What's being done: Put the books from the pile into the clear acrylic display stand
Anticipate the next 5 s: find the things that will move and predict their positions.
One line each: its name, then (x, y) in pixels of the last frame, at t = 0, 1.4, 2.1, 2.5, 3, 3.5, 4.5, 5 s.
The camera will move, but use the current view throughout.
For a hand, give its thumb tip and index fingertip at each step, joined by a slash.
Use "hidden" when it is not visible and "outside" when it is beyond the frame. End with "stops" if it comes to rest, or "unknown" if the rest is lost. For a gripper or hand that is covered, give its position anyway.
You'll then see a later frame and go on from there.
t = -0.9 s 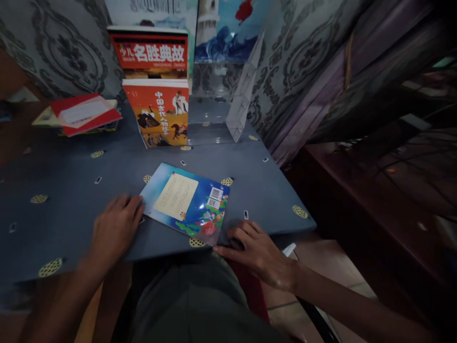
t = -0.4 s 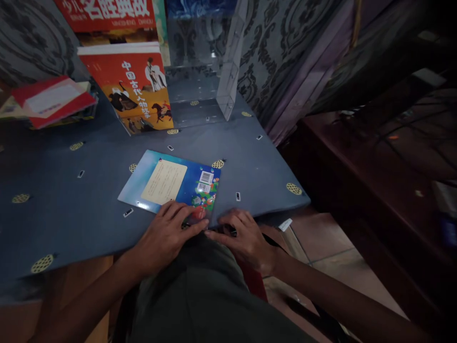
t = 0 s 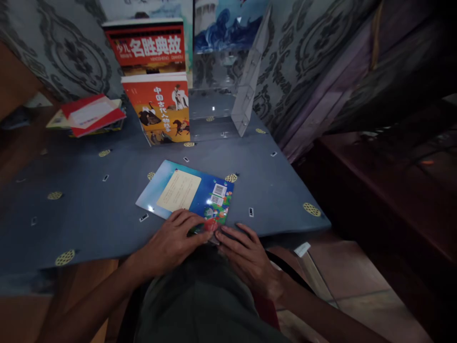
blue picture book with carp cover: (187, 196) hidden (188, 208) (194, 191) (233, 167) (182, 138) (224, 146) outside

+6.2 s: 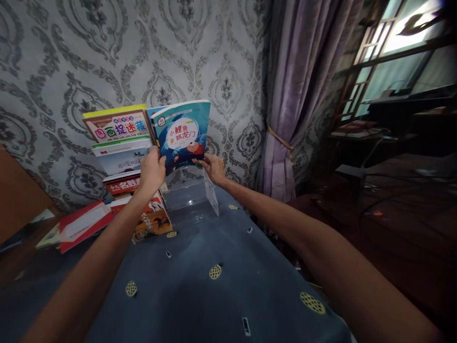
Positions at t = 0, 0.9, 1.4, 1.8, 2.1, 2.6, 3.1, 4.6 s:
blue picture book with carp cover: (181, 136) (181, 138) (178, 137) (179, 138) (179, 141) (181, 157) stops
left hand: (163, 157)/(164, 156) (171, 146)/(155, 123) (167, 124)/(156, 108) (169, 123)/(160, 109) (167, 124)/(160, 113) (166, 133)/(165, 134) (163, 134)/(164, 133) (159, 141)/(161, 135)

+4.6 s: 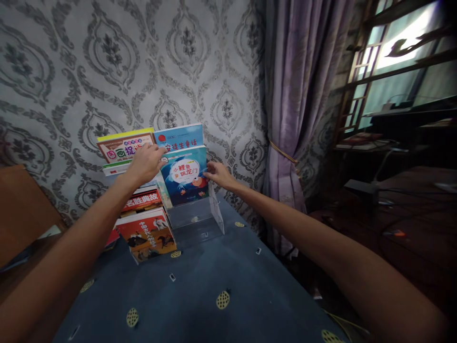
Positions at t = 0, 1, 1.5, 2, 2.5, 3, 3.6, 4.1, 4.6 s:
red hidden-picture puzzle book: (114, 236) (114, 236) (114, 236) (114, 236) (114, 236) (114, 236) (114, 236) (114, 236) (86, 241)
left hand: (165, 161)/(167, 154) (164, 162)/(165, 155) (164, 166)/(165, 156) (164, 166)/(166, 158) (164, 166)/(165, 157) (164, 168)/(165, 158) (157, 177)/(158, 164) (89, 269)/(94, 254) (71, 268)/(83, 250)

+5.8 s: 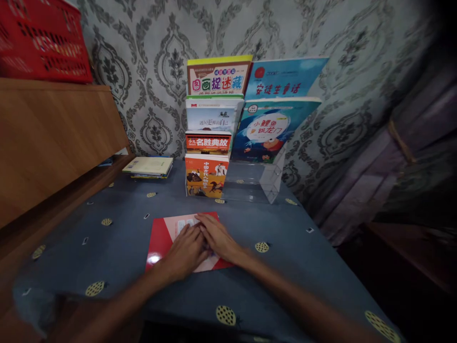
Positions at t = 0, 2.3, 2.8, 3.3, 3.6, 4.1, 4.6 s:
red hidden-picture puzzle book: (187, 242) (188, 235) (195, 241) (185, 242) (184, 243) (193, 240) (196, 232)
right hand: (202, 227)/(194, 219) (196, 236)/(204, 216) (170, 249)/(166, 238) (202, 268)/(206, 236) (202, 270)/(204, 237) (202, 276)/(203, 239) (218, 231)/(216, 228)

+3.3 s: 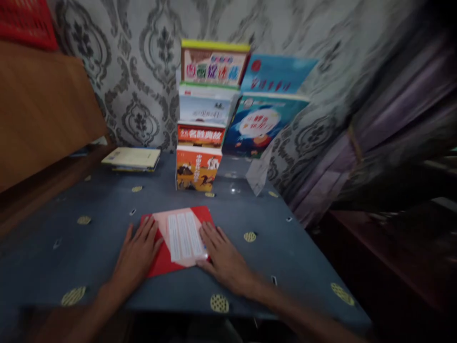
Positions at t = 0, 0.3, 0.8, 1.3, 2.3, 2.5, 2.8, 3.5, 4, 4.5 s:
red hidden-picture puzzle book: (179, 238) (176, 239) (180, 237) (183, 227) (198, 214) (195, 208) (195, 208) (191, 232) (193, 248) (193, 250)
left hand: (159, 240)/(160, 225) (199, 260)/(195, 235) (174, 273)/(173, 245) (165, 236)/(161, 244) (172, 208)/(166, 224) (164, 206)/(166, 217) (165, 209)/(171, 210) (166, 214)/(164, 210) (171, 223)/(166, 215) (170, 225)/(165, 215)
right hand: (195, 263)/(197, 231) (195, 265)/(195, 231) (196, 270)/(195, 233) (212, 225)/(209, 222) (218, 216)/(210, 209) (210, 235)/(201, 229) (211, 230)/(203, 227) (209, 250)/(198, 236) (208, 244)/(204, 231) (173, 239)/(174, 215)

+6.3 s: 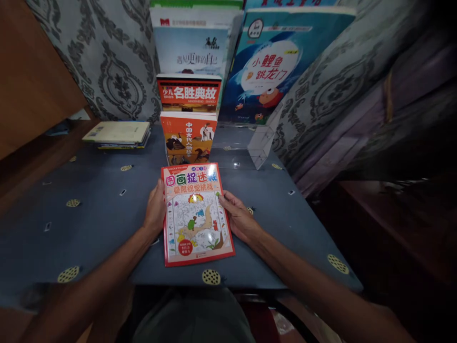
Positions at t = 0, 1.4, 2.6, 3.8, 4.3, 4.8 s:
red hidden-picture puzzle book: (196, 212) (194, 207) (196, 210) (207, 201) (218, 211) (225, 226)
left hand: (166, 176)/(178, 182) (163, 174)/(183, 176) (163, 174)/(181, 178) (179, 165)/(191, 167) (205, 206)/(199, 192) (197, 207)/(197, 199)
right hand: (217, 197)/(215, 197) (214, 194)/(211, 195) (222, 194)/(215, 197) (241, 193)/(229, 193) (248, 207)/(237, 199) (242, 210)/(238, 208)

